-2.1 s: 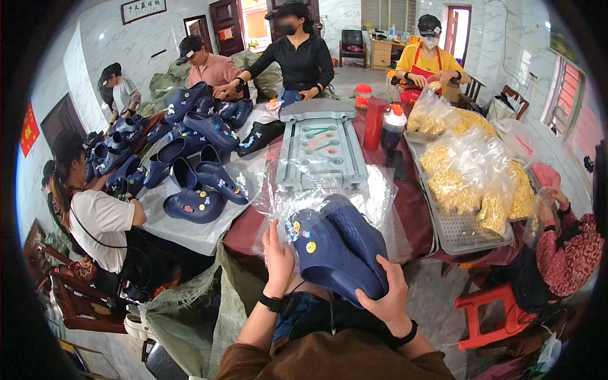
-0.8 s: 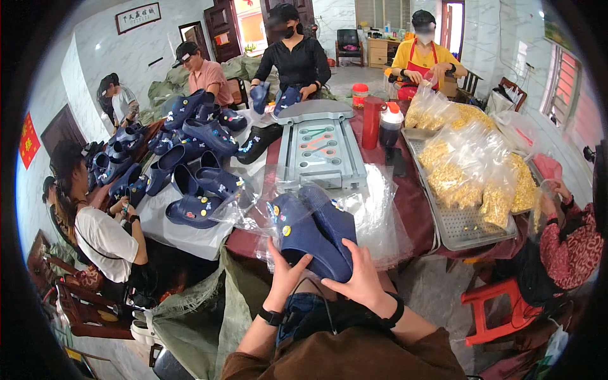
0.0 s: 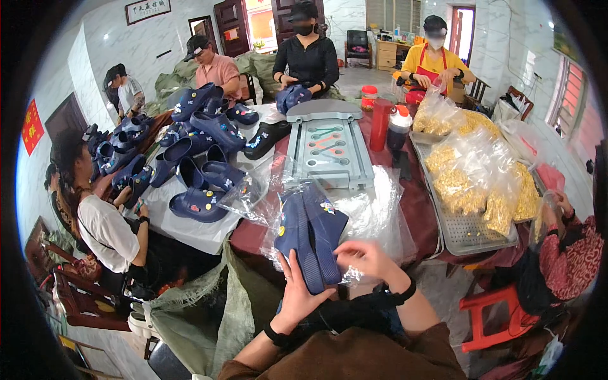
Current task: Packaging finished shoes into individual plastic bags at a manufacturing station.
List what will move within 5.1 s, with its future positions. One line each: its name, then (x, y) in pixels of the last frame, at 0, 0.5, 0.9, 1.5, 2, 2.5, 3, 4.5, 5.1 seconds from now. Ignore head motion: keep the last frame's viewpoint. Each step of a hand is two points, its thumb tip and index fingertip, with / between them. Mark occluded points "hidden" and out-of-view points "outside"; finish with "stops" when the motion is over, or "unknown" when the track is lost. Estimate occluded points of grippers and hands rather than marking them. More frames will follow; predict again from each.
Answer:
pair of navy clogs with charms: (310, 233) (310, 234) (319, 224) (321, 224) (319, 220) (311, 224) (309, 220) (321, 225) (324, 231)
clear plastic bag: (280, 201) (286, 205) (316, 214) (319, 214) (315, 218) (309, 224) (308, 222) (321, 228) (322, 233)
left hand: (333, 292)/(287, 250) (335, 286)/(296, 248) (339, 278)/(308, 238) (282, 239)/(264, 220) (312, 279)/(320, 270) (291, 277)/(282, 259) (294, 272)/(291, 262) (323, 288)/(296, 247) (324, 288)/(309, 279)
right hand: (342, 260)/(336, 247) (351, 226)/(351, 226) (360, 266)/(361, 261) (329, 288)/(324, 252) (330, 271)/(338, 240) (339, 287)/(348, 242) (328, 277)/(340, 230) (346, 275)/(358, 247) (344, 284)/(356, 276)

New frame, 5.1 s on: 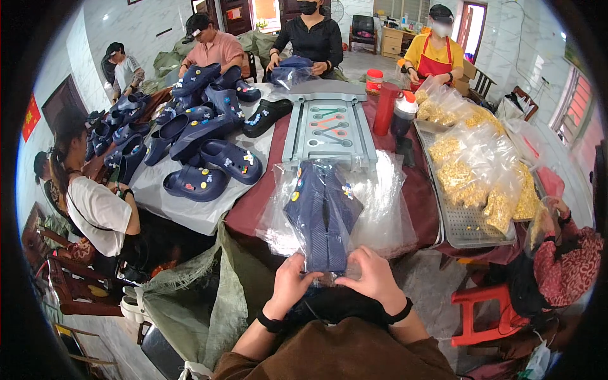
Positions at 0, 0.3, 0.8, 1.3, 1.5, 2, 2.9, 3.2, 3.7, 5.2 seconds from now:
pair of navy clogs with charms: (323, 214) (325, 217) (332, 222) (330, 227) (333, 229) (335, 228) (348, 220) (348, 219) (346, 219) (326, 213)
clear plastic bag: (321, 217) (323, 219) (330, 222) (329, 227) (332, 229) (335, 229) (348, 224) (348, 222) (346, 223) (324, 218)
left hand: (321, 274)/(306, 264) (321, 277)/(309, 266) (323, 285)/(314, 269) (320, 293)/(321, 274) (319, 294)/(323, 276) (320, 294)/(324, 277) (329, 283)/(323, 267) (328, 281)/(321, 261) (331, 283)/(311, 281) (304, 266)/(276, 234)
right hand: (343, 270)/(354, 263) (348, 274)/(360, 272) (344, 282)/(356, 274) (343, 291)/(360, 278) (341, 291)/(360, 280) (350, 293)/(361, 281) (363, 277)/(381, 269) (357, 282)/(369, 272) (366, 280)/(381, 282) (357, 250)/(363, 244)

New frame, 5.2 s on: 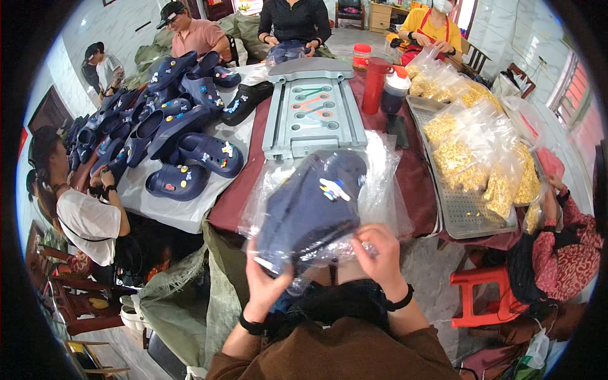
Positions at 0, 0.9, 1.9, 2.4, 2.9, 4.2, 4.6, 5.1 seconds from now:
pair of navy clogs with charms: (312, 207) (187, 301) hidden hidden hidden hidden hidden hidden
clear plastic bag: (310, 213) (187, 305) hidden hidden hidden hidden hidden hidden
pair of navy clogs with charms: (194, 167) (194, 167) (194, 167) (193, 168) (218, 165) (312, 199) (315, 199) (314, 204)
left hand: (291, 265)/(260, 232) (177, 311)/(153, 296) (228, 298)/(226, 292) (168, 182)/(151, 176) (208, 166)/(190, 140) (303, 194)/(301, 183) (294, 231)/(282, 207) (296, 252)/(285, 245)
right hand: (348, 246)/(354, 240) (341, 246)/(350, 217) (338, 246)/(348, 219) (340, 248)/(349, 221) (339, 247)/(348, 221) (352, 253)/(363, 233) (350, 245)/(363, 226) (339, 244)/(354, 218)

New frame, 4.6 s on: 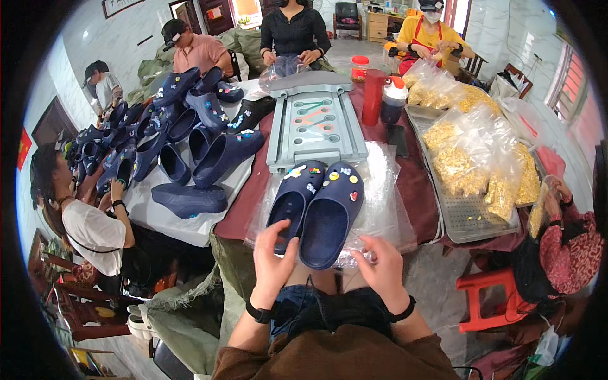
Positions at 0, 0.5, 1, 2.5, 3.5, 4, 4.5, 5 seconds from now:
pair of navy clogs with charms: (317, 211) (315, 216) (323, 216) (329, 212) (332, 208) (351, 203) (368, 199) (387, 196)
left hand: (298, 242)/(286, 220) (301, 263)/(290, 256) (309, 275)/(297, 275) (330, 269)/(314, 247) (337, 277)/(338, 258) (340, 272)/(344, 252) (301, 244)/(301, 227) (302, 232)/(305, 223)
right hand: (353, 254)/(364, 235) (343, 254)/(356, 228) (360, 254)/(362, 239) (361, 248)/(365, 229) (335, 265)/(373, 221) (368, 247)/(395, 213) (398, 241)/(401, 217) (419, 240)/(410, 222)

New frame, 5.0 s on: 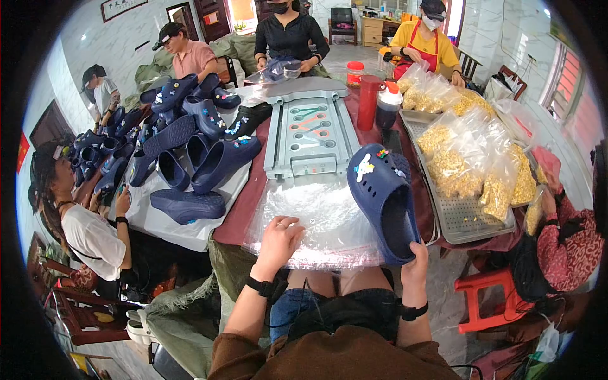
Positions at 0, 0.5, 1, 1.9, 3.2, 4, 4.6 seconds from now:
pair of navy clogs with charms: (384, 199) (385, 202) (386, 219) (386, 223) (361, 247) (355, 238) (356, 233)
clear plastic bag: (318, 225) (315, 224) (314, 226) (277, 186) (274, 184) (293, 176) (312, 173)
left hand: (300, 236)/(303, 227) (330, 253)/(331, 251) (329, 255)/(329, 250) (308, 207)/(316, 202) (319, 228)/(327, 214) (334, 236)/(344, 214) (336, 262)/(338, 237)
right hand: (416, 242)/(407, 224) (416, 244)/(408, 227) (430, 269)/(422, 236) (436, 282)/(429, 241) (407, 288)/(407, 244) (375, 292)/(401, 245) (377, 284)/(401, 244)

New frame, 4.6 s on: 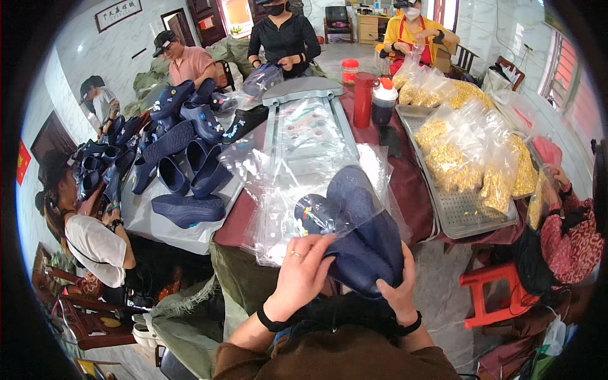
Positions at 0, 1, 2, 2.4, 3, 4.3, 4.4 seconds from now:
pair of navy clogs with charms: (353, 231) (308, 222) (295, 212) (291, 209) (324, 209) (310, 214) (310, 214)
clear plastic bag: (302, 173) (285, 175) (277, 174) (300, 171) (309, 196) (305, 214) (305, 214)
left hand: (333, 260)/(333, 236) (291, 253)/(265, 226) (325, 270)/(283, 234) (319, 261)/(290, 232) (326, 264)/(318, 235) (276, 270)/(274, 254) (279, 271)/(276, 252)
right hand: (376, 282)/(399, 241) (312, 274)/(340, 224) (332, 189)/(331, 174) (337, 221)/(341, 222) (347, 265)/(368, 223) (333, 277)/(346, 234) (332, 276)/(344, 234)

